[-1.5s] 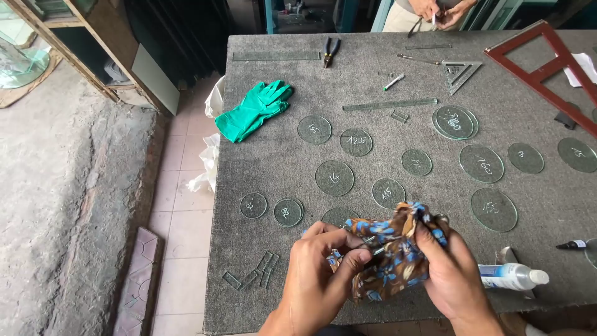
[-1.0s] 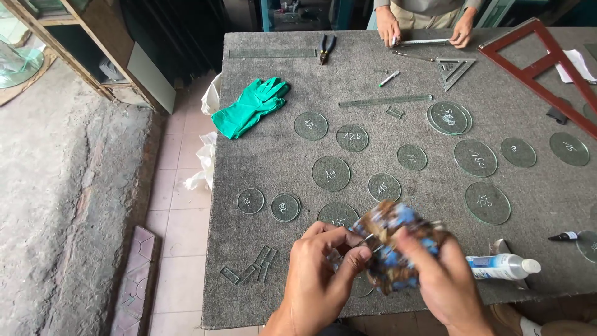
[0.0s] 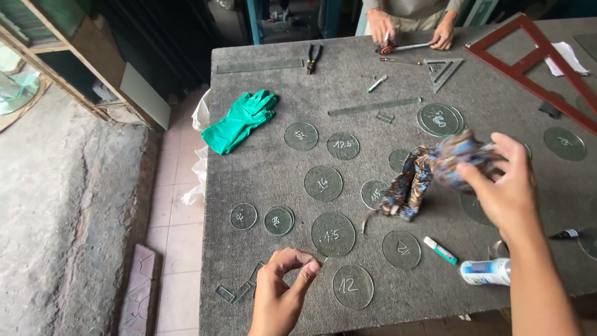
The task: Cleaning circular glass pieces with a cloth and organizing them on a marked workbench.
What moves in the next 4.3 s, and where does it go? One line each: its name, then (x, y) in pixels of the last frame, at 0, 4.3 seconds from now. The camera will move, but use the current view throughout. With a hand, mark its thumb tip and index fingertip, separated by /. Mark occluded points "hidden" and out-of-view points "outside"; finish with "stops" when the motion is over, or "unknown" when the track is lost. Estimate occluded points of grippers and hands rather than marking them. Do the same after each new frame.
brown and blue floral cloth: (438, 168) (400, 189)
left hand: (319, 264)/(317, 270) outside

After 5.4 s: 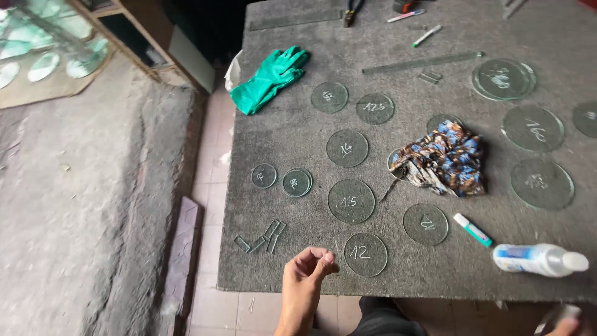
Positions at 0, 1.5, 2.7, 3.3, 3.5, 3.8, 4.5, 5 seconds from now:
small rectangular glass piece: (335, 250) (362, 332) outside (365, 335) outside outside outside outside
worn grey sanding disc: (560, 319) outside outside outside outside outside outside outside
left hand: (334, 256)/(334, 259) (368, 326)/(365, 332) outside (368, 325)/(354, 328) (369, 335)/outside outside outside outside
right hand: (553, 282)/(554, 275) outside/(402, 312) outside/(385, 305) outside/(424, 330) outside/(423, 332) outside/(426, 321) outside/(371, 310) outside/(438, 333)

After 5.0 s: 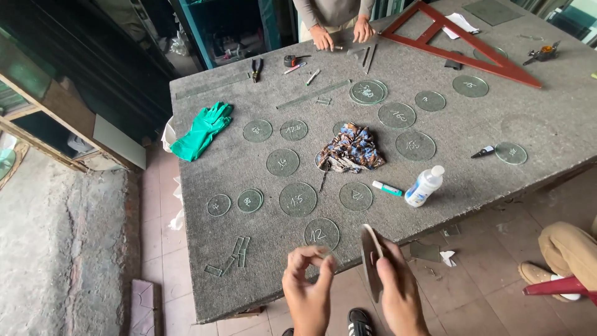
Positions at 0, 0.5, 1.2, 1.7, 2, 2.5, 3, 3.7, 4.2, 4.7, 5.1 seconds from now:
small rectangular glass piece: (322, 256) (342, 269) (337, 263) (336, 262) (331, 261) (320, 238) (340, 256) (343, 253) (351, 257) (346, 260) (359, 264)
worn grey sanding disc: (371, 261) (362, 252) (362, 258) (358, 258) (362, 275) (365, 284) (371, 272) (352, 277) (363, 229) (361, 262) (371, 243)
left hand: (333, 257)/(328, 257) (347, 274)/(343, 278) (338, 262)/(338, 271) (329, 264)/(340, 266) (330, 264)/(342, 265) (320, 237)/(312, 242) (334, 256)/(323, 255) (347, 260)/(346, 253) (354, 261)/(351, 252) (353, 261)/(351, 251) (358, 264)/(353, 266)
right hand: (381, 260)/(373, 235) (365, 270)/(366, 237) (366, 274)/(367, 238) (370, 268)/(358, 240) (370, 266)/(349, 241) (379, 276)/(370, 257) (379, 273)/(369, 244) (360, 284)/(361, 251) (371, 245)/(369, 219) (370, 258)/(366, 227) (389, 239)/(367, 221)

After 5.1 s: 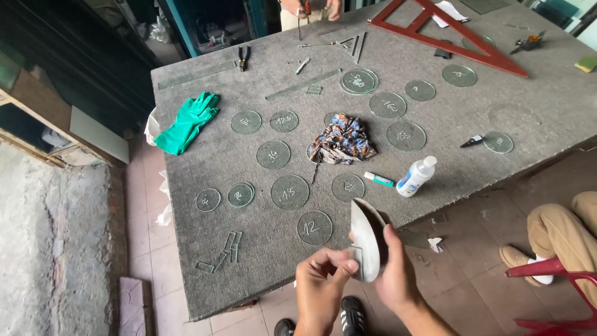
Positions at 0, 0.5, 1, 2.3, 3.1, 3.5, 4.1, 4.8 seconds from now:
small rectangular glass piece: (355, 261) (313, 226) (326, 239) (340, 250) (353, 239) (324, 231) (274, 243) hidden
worn grey sanding disc: (368, 239) (357, 285) (349, 261) (363, 245) (376, 233) (374, 247) (349, 231) (349, 206)
left hand: (354, 261)/(350, 263) (315, 234)/(310, 233) (328, 245)/(317, 252) (343, 248)/(343, 247) (356, 237)/(361, 240) (329, 235)/(326, 234) (276, 246)/(275, 247) (287, 235)/(290, 231)
right hand: (386, 235)/(362, 217) (367, 268)/(354, 254) (360, 265)/(360, 239) (373, 245)/(354, 220) (385, 240)/(370, 212) (373, 235)/(355, 228) (348, 239)/(347, 221) (334, 169)/(340, 153)

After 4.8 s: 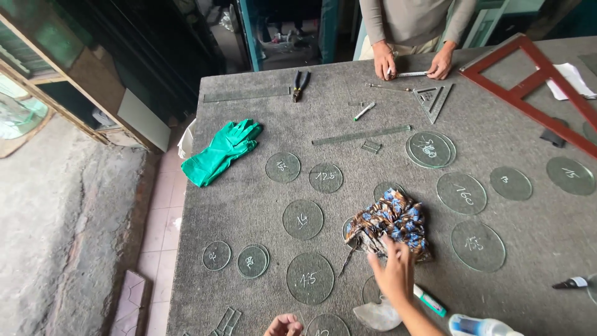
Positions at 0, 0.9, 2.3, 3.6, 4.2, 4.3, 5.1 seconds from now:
brown and blue floral cloth: (390, 224) (349, 312) (361, 310) (377, 306) outside (359, 326) outside
small rectangular glass piece: hidden hidden (288, 331) (307, 320) outside outside outside
left hand: (292, 323)/(297, 316) (337, 302)/(333, 306) outside (312, 332)/(305, 334) outside outside outside
right hand: (370, 256)/(383, 238) (351, 272)/(349, 294) (381, 291)/(372, 272) (407, 284)/(397, 272) (362, 320)/(353, 303) (386, 300)/(373, 293) (356, 335)/(337, 304)

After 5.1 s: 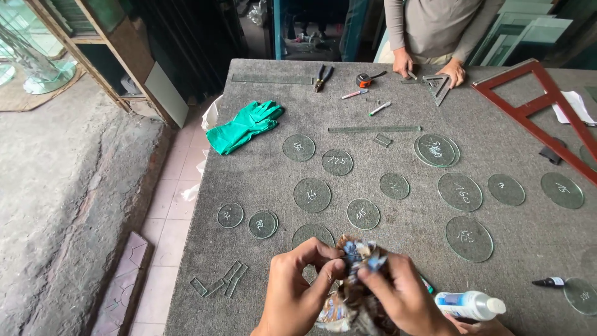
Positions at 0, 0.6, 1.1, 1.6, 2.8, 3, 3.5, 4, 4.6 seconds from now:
brown and blue floral cloth: (361, 285) (357, 287) (376, 280) (348, 277) hidden hidden hidden (453, 286) (420, 247)
small rectangular glass piece: (341, 259) (338, 252) (320, 263) (331, 262) hidden hidden hidden hidden (232, 252)
small rectangular glass piece: (382, 142) (382, 142) (382, 142) (382, 142) (382, 142) (382, 142) (379, 143) (372, 162) (327, 243)
left hand: (339, 259)/(339, 265) (344, 263)/(338, 246) (313, 267)/(316, 247) (335, 282)/(339, 286) (347, 192)/(348, 184) (373, 154)/(378, 149) (374, 144)/(376, 142) (367, 163)/(372, 164) (331, 242)/(335, 244)
right hand: (368, 264)/(352, 244) (374, 268)/(367, 258) (415, 259)/(399, 261) (348, 262)/(346, 257) unknown

